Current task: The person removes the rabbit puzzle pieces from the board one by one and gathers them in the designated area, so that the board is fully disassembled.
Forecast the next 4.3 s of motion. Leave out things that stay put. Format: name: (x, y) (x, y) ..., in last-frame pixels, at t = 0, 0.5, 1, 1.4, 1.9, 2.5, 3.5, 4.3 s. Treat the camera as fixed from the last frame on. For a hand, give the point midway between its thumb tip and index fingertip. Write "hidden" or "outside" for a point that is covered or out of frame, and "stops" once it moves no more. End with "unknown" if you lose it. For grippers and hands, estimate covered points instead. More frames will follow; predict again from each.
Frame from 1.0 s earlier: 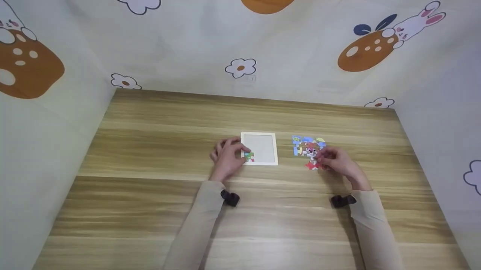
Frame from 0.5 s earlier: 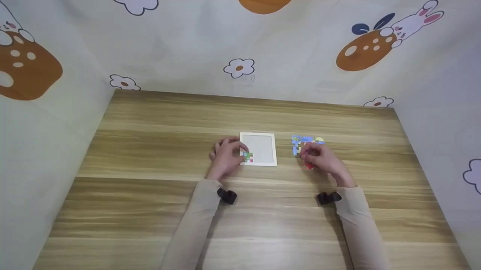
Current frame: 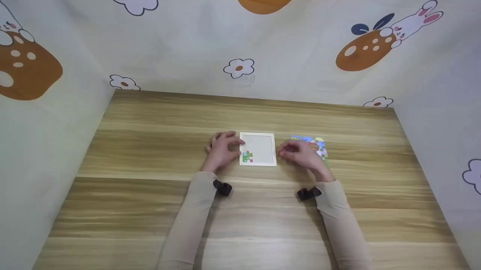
green corner puzzle piece: (247, 157) (247, 157) (247, 157) (247, 157) (251, 158) (262, 158) (284, 160) (297, 163)
right hand: (278, 155) (258, 154) (251, 158) (251, 157) (254, 156) (266, 156) (286, 157) (300, 161)

